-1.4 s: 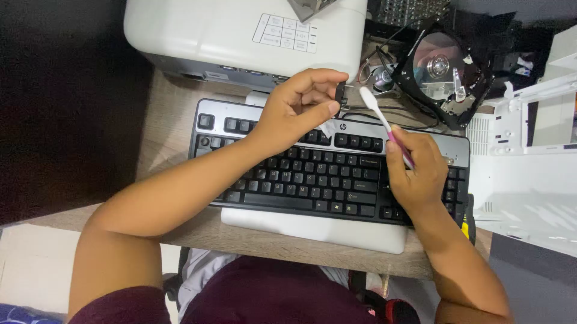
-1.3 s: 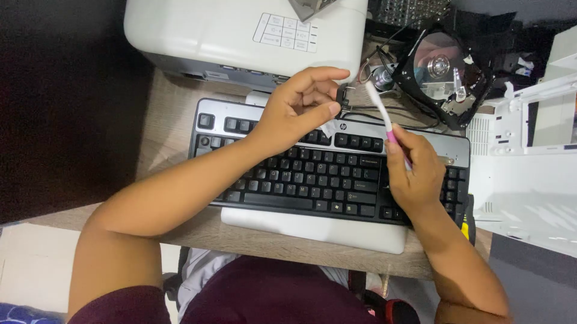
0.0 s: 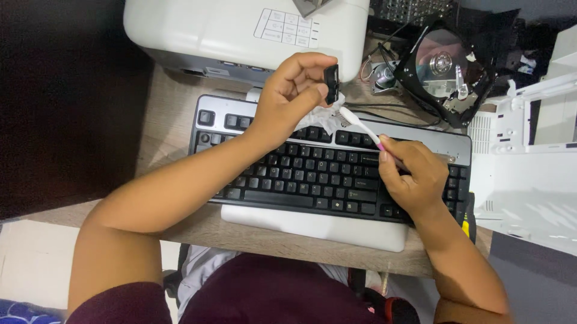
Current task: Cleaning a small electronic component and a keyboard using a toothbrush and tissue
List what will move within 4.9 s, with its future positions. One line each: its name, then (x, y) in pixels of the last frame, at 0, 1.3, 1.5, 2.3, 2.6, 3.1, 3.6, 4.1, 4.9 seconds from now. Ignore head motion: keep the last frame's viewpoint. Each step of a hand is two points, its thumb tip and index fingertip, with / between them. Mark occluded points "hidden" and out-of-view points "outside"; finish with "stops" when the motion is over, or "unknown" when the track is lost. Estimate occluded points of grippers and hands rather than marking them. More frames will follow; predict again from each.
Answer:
white and pink toothbrush: (375, 140) (386, 131) (377, 134) (385, 130) (380, 129) (384, 132) (385, 133) (386, 131) (390, 130)
small black keycap with metal wire: (332, 84) (337, 90) (338, 92) (341, 94) (341, 97) (334, 89) (338, 95) (345, 105) (347, 107)
left hand: (325, 89)/(333, 63) (334, 98)/(338, 72) (335, 99)/(340, 74) (333, 101)/(336, 76) (332, 102)/(338, 73) (329, 96)/(334, 69) (332, 100)/(339, 75) (340, 112)/(347, 85) (342, 114)/(348, 89)
right hand: (387, 149)/(383, 141) (393, 142)/(394, 131) (385, 145)/(385, 134) (390, 141)/(392, 129) (390, 144)/(383, 130) (390, 143)/(391, 134) (391, 145)/(390, 134) (391, 140)/(393, 129) (395, 139)/(398, 128)

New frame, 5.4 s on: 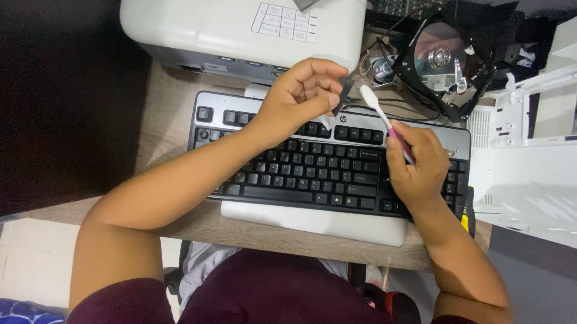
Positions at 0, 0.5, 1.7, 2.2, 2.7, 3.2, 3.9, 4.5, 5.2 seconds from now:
small black keycap with metal wire: (343, 96) (343, 102) (341, 98) (343, 100) (345, 100) (341, 91) (336, 85) (332, 84) (338, 89)
left hand: (335, 99)/(343, 75) (343, 108)/(344, 74) (339, 103)/(342, 77) (341, 105)/(344, 76) (346, 115)/(345, 75) (339, 98)/(339, 68) (333, 88)/(328, 64) (330, 88)/(327, 59) (333, 92)/(330, 57)

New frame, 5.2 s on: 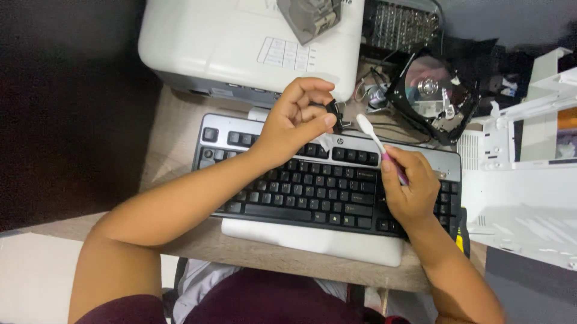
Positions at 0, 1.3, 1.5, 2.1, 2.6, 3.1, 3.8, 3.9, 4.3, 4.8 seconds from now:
left hand: (331, 118)/(329, 87) (333, 122)/(333, 93) (333, 125)/(336, 94) (329, 120)/(333, 91) (329, 122)/(334, 92) (330, 125)/(332, 100) (333, 125)/(332, 103) (334, 123)/(335, 103) (334, 115)/(351, 101) (331, 118)/(344, 109)

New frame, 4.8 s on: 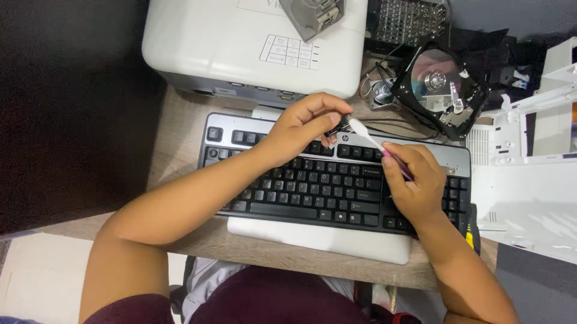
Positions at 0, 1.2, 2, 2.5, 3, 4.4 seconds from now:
white and pink toothbrush: (381, 148) (382, 151) (372, 154) (400, 140) (377, 149) (382, 148)
left hand: (335, 118)/(348, 109) (344, 135)/(347, 97) (344, 138)/(340, 109) (342, 131)/(337, 104) stops
right hand: (386, 155)/(385, 144) (387, 157)/(384, 145) (379, 166)/(373, 154) (406, 154)/(405, 149) (387, 161)/(382, 147) (389, 158)/(386, 147)

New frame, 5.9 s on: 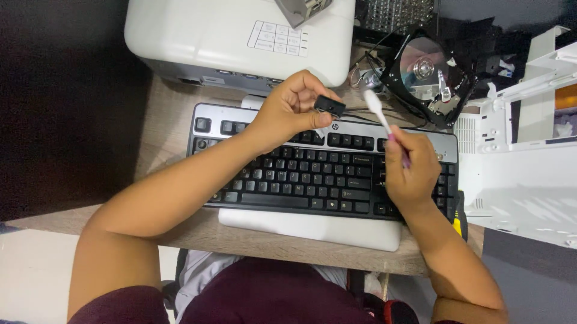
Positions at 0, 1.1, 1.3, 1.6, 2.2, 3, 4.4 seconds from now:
white and pink toothbrush: (388, 129) (376, 129) (401, 121) (381, 134) (370, 136) (385, 131) (379, 133)
left hand: (333, 118)/(326, 94) (329, 108)/(340, 107) (330, 109)/(341, 108) (326, 101)/(339, 100) (330, 106)/(342, 98) (329, 107)/(346, 101) (323, 98)/(339, 81)
right hand: (391, 141)/(392, 129) (384, 138)/(384, 128) (405, 136)/(406, 125) (385, 145)/(387, 135) (376, 144)/(375, 135) (390, 141)/(390, 130) (385, 140)/(383, 131)

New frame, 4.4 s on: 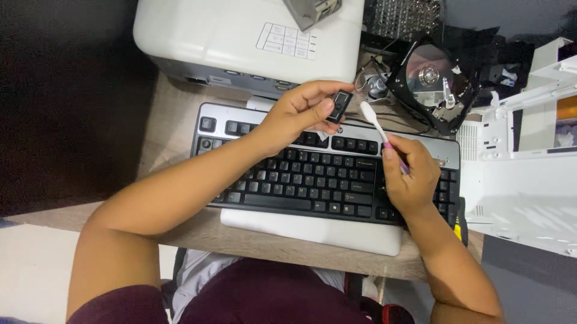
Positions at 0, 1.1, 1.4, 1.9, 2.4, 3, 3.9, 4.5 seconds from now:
white and pink toothbrush: (384, 138) (394, 134) (396, 134) (307, 166) (258, 187) (261, 183) (244, 182) (235, 175)
small black keycap with metal wire: (339, 106) (343, 108) (270, 59) hidden hidden hidden hidden hidden
left hand: (331, 101)/(348, 85) (343, 119)/(343, 98) (261, 79)/(254, 37) (298, 281)/(304, 276) (296, 280)/(302, 277) (292, 275)/(301, 274) (306, 271)/(313, 270) (299, 281)/(300, 279)
right hand: (390, 145)/(388, 135) (393, 142)/(402, 128) (392, 145)/(403, 129) (327, 181)/(312, 166) (290, 202)/(264, 183) (299, 201)/(269, 179) (263, 196)/(251, 180) (259, 188)/(244, 171)

